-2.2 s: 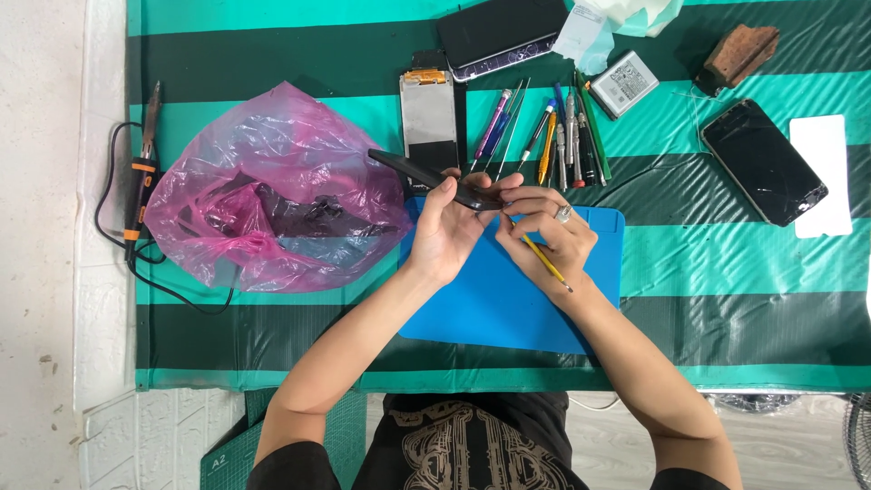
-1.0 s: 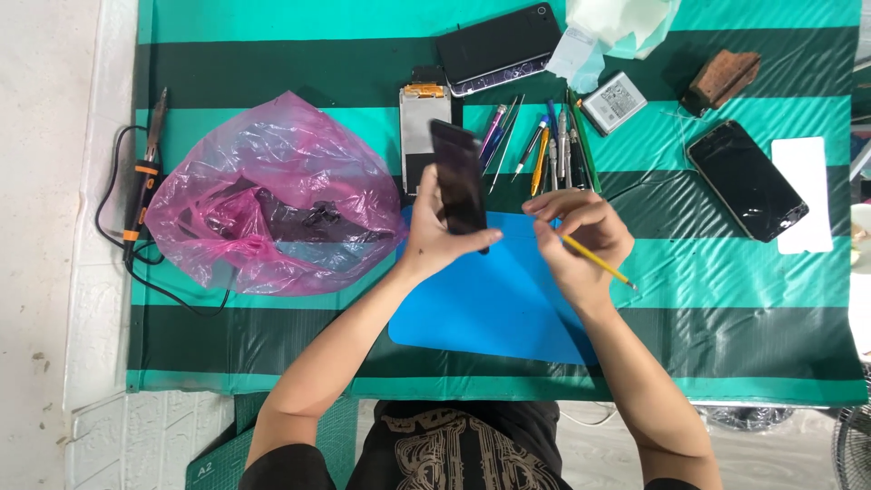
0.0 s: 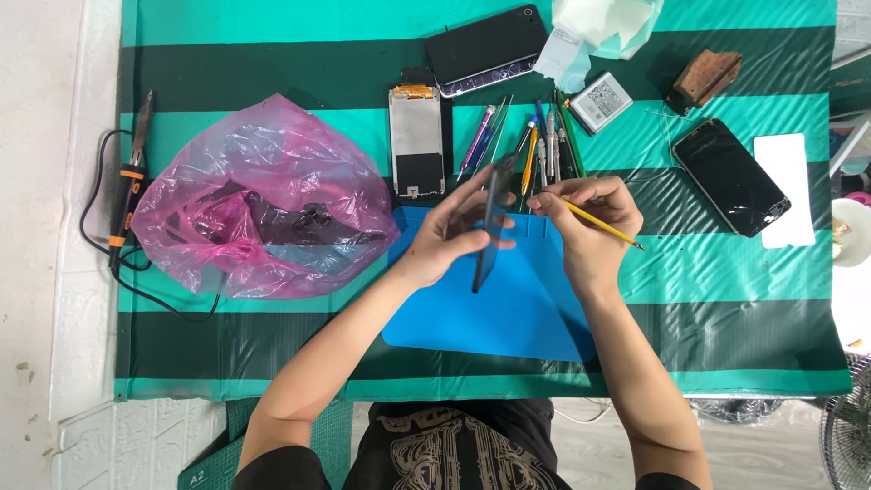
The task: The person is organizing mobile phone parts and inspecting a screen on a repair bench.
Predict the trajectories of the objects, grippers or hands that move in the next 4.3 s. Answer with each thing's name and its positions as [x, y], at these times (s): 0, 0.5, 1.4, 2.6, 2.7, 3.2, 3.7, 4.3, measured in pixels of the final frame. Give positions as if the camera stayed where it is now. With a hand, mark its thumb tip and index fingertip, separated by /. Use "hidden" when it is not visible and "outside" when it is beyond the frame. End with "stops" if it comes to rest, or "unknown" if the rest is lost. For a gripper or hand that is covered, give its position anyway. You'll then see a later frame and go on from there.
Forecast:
black smartphone: [494, 222] [484, 222] [454, 203] [449, 205] [449, 205] [451, 208] [455, 212] [469, 221]
thin yellow screwdriver: [596, 222] [585, 264] [535, 290] [532, 297] [532, 298] [535, 303] [542, 304] [566, 299]
left hand: [493, 243]/[492, 170] [511, 264]/[451, 165] [478, 204]/[452, 180] [471, 199]/[444, 186] [469, 199]/[442, 187] [482, 209]/[440, 183] [490, 217]/[440, 183] [491, 230]/[446, 177]
right hand: [543, 194]/[575, 203] [516, 233]/[553, 251] [485, 250]/[503, 270] [490, 250]/[496, 278] [490, 248]/[493, 277] [497, 251]/[494, 280] [503, 253]/[504, 279] [505, 251]/[517, 274]

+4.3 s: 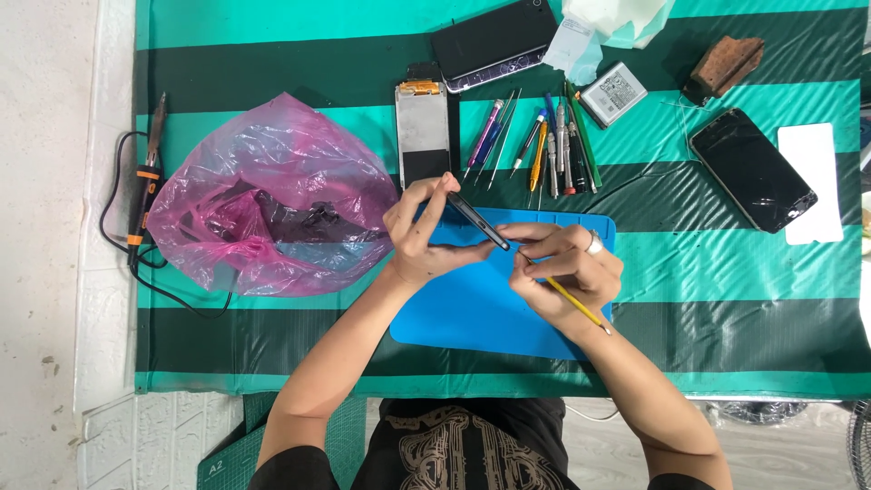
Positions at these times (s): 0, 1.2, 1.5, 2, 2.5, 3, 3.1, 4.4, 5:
black smartphone: [475, 219] [469, 226] [467, 227] [463, 221] [464, 217] [465, 219] [463, 218] [432, 204] [455, 223]
thin yellow screwdriver: [573, 299] [556, 298] [550, 301] [552, 298] [572, 288] [550, 299] [549, 298] [576, 265] [635, 196]
left hand: [498, 228]/[451, 174] [500, 258]/[481, 200] [496, 255]/[478, 199] [484, 256]/[478, 195] [477, 247]/[478, 185] [480, 249]/[479, 186] [479, 250]/[478, 187] [398, 209]/[398, 131] [419, 173]/[480, 156]
right hand: [511, 250]/[523, 273] [488, 256]/[509, 277] [487, 256]/[507, 281] [485, 254]/[507, 276] [500, 249]/[525, 266] [481, 259]/[504, 279] [480, 258]/[503, 279] [526, 218]/[544, 228] [629, 143]/[621, 162]

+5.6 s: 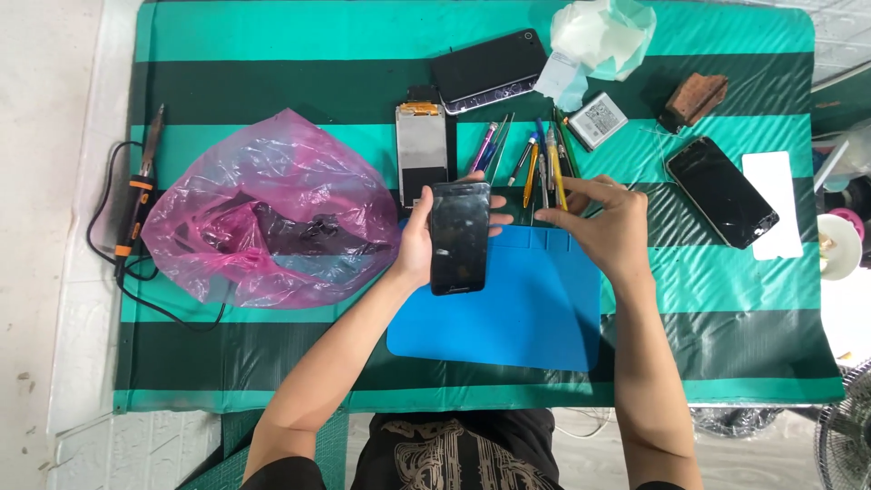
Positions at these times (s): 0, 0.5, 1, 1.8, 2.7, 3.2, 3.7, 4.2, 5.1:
black smartphone: [459, 237] [470, 250] [473, 256] [486, 266] [491, 274] [492, 277] [493, 282] [494, 276] [445, 234]
left hand: [426, 185]/[482, 174] [431, 215]/[483, 199] [437, 225]/[490, 209] [464, 264]/[508, 230] [477, 317]/[514, 252] [480, 319]/[517, 253] [485, 321]/[520, 259] [486, 319]/[517, 251] [389, 189]/[440, 168]
right hand: [540, 212]/[557, 183] [497, 218]/[495, 195] [517, 219]/[507, 211] [540, 238]/[522, 240] [532, 260]/[525, 239] [529, 262]/[527, 238] [495, 296]/[510, 263] [496, 284]/[515, 254] [480, 240]/[429, 259]

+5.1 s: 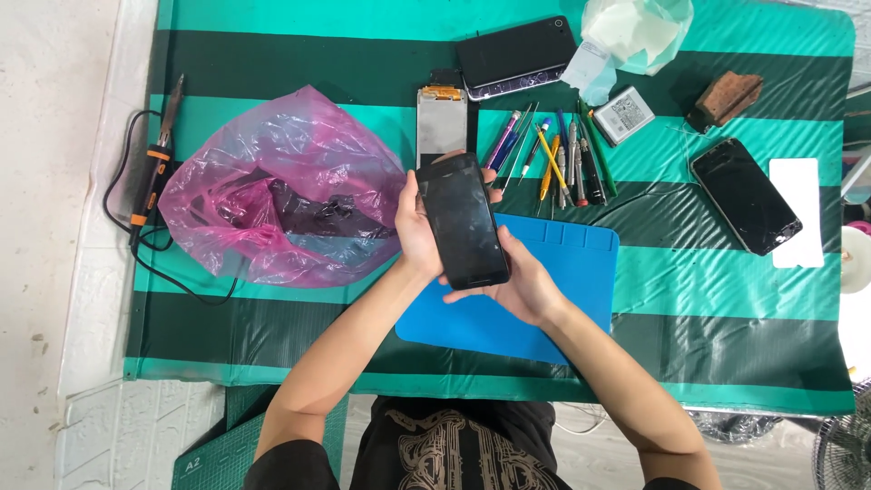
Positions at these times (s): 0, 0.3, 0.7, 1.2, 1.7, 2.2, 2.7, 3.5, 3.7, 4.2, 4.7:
black smartphone: [463, 220] [489, 206] [489, 195] [487, 194] [499, 188] [504, 195] [504, 198] [495, 211] [494, 211] [505, 242] [517, 253]
left hand: [409, 172]/[462, 153] [427, 168]/[467, 148] [444, 191]/[504, 183] [446, 196]/[497, 186] [466, 194]/[498, 174] [514, 222]/[493, 161] [510, 222]/[488, 162] [492, 199]/[469, 150] [482, 186]/[468, 147] [478, 184]/[518, 179] [487, 190]/[543, 200]
right hand: [499, 228]/[445, 245] [523, 221]/[484, 207] [479, 233]/[502, 189] [478, 232]/[510, 180] [504, 223]/[520, 178] [526, 212]/[518, 179] [527, 213]/[527, 183] [513, 227]/[518, 198] [512, 236]/[516, 200] [544, 224]/[550, 229] [553, 226]/[566, 229]

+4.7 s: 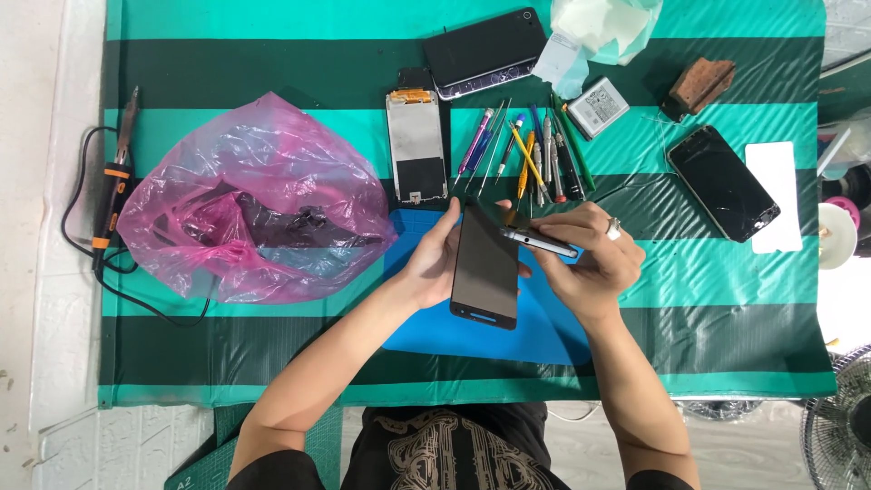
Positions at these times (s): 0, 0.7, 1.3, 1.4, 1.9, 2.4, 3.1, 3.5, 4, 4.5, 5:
black smartphone: [493, 259] [500, 260] [501, 259] [502, 259] [506, 257] [509, 258] [502, 257] [484, 262] [477, 252] [464, 239] [472, 247]
left hand: [459, 194]/[517, 201] [468, 205]/[518, 218] [468, 203]/[511, 223] [467, 203]/[512, 223] [470, 204]/[514, 228] [471, 204]/[517, 229] [467, 200]/[520, 230] [457, 200]/[500, 209] [444, 194]/[482, 207] [421, 183]/[463, 192] [429, 188]/[469, 196]
right hand: [525, 232]/[539, 233] [536, 229]/[555, 227] [542, 223]/[561, 222] [543, 224]/[563, 223] [548, 218]/[569, 218] [553, 217]/[572, 214] [539, 219]/[560, 221] [508, 233]/[528, 227] [541, 270]/[542, 213] [544, 182]/[544, 179] [553, 195]/[557, 177]

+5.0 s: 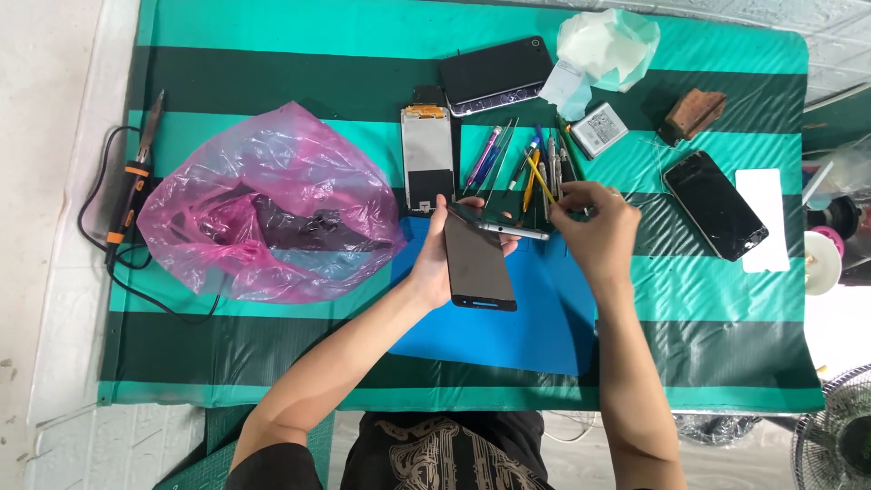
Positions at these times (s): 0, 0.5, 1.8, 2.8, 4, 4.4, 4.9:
black smartphone: [479, 255] [477, 251] [472, 248] [467, 255] stops
thin yellow screwdriver: [540, 181] [580, 206] [531, 236] [531, 237] [549, 232] [537, 236] [533, 233]
right hand: [556, 209]/[560, 192] [589, 237]/[590, 221] [512, 235]/[510, 231] [511, 232]/[508, 231] [519, 225]/[520, 225] [516, 233]/[514, 232] [510, 230]/[510, 228]

